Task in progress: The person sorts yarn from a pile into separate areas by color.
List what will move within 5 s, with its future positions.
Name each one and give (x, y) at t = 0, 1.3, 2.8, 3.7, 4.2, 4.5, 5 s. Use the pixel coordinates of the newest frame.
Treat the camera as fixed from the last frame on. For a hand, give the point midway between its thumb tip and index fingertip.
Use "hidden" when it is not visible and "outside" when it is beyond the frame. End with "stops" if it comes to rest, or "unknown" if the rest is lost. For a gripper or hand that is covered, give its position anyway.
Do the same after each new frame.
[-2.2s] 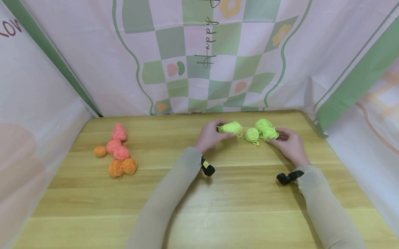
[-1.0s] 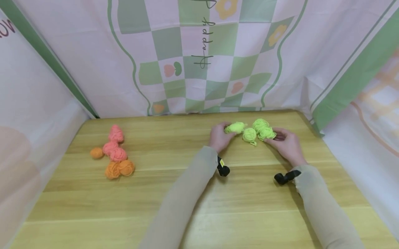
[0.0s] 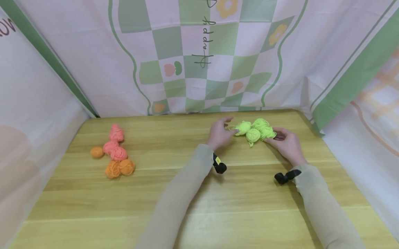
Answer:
left hand: (244, 124) (199, 105) (141, 128) (107, 137) (104, 145) (107, 148) (107, 149)
right hand: (277, 134) (278, 130) (234, 136) (190, 168) (173, 168) (163, 165) (141, 164)

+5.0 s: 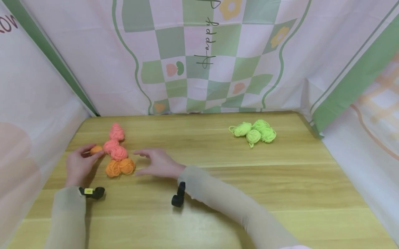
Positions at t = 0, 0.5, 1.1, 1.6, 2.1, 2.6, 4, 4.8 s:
pair of orange yarn balls: (120, 167) (120, 167) (121, 167) (123, 163) (131, 150) (144, 139) (166, 136) (164, 126)
right hand: (142, 164) (132, 166) (132, 167) (135, 163) (144, 150) (157, 138) (177, 135) (176, 125)

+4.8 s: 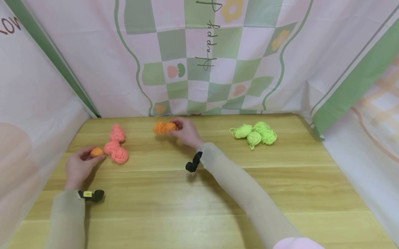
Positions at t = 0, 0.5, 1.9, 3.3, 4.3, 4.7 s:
small orange yarn ball: (97, 152) (96, 152) (95, 150) (121, 135) (148, 136) (157, 137)
left hand: (109, 151) (109, 151) (107, 148) (132, 134) (159, 135) (167, 137)
right hand: (177, 127) (176, 123) (182, 125) stops

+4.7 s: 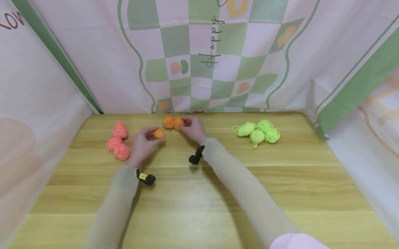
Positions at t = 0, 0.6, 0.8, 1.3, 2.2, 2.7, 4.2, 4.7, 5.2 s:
small orange yarn ball: (159, 134) (165, 133) (166, 133) stops
left hand: (170, 134) (177, 133) (177, 132) (179, 132) (170, 132) (161, 131) (118, 129) (113, 129) (113, 129)
right hand: (187, 123) (188, 123) (188, 123) (188, 123) (188, 123) (188, 123) (182, 123) (171, 133) (150, 149)

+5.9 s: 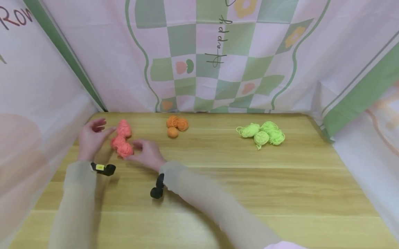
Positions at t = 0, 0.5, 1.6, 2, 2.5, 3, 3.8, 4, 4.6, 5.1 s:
pair of coral pink yarn balls: (123, 147) (122, 146) (135, 150) (135, 150) (136, 150) (143, 148) (153, 143) (156, 143) (170, 140) (183, 137)
left hand: (119, 122) (126, 121) (129, 124) (133, 126) stops
right hand: (135, 150) (133, 149) (149, 151) (146, 153) (149, 151) (155, 148) (166, 145) (169, 145) (182, 141) (197, 140)

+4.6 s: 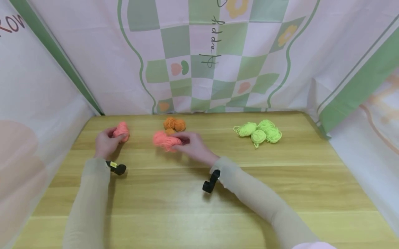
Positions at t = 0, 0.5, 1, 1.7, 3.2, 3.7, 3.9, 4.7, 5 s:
pair of coral pink yarn balls: (166, 141) (180, 138) (191, 138) (205, 147) (209, 150) stops
tapered coral pink yarn bunch: (122, 131) (122, 132) (121, 131) (121, 132) (121, 131) (126, 131) (128, 131) (145, 133) (150, 135)
left hand: (130, 131) (130, 131) (130, 131) (130, 131) (129, 131) (134, 130) (137, 130) (154, 134) (158, 136)
right hand: (179, 143) (194, 140) (205, 140) (218, 148) (222, 151) stops

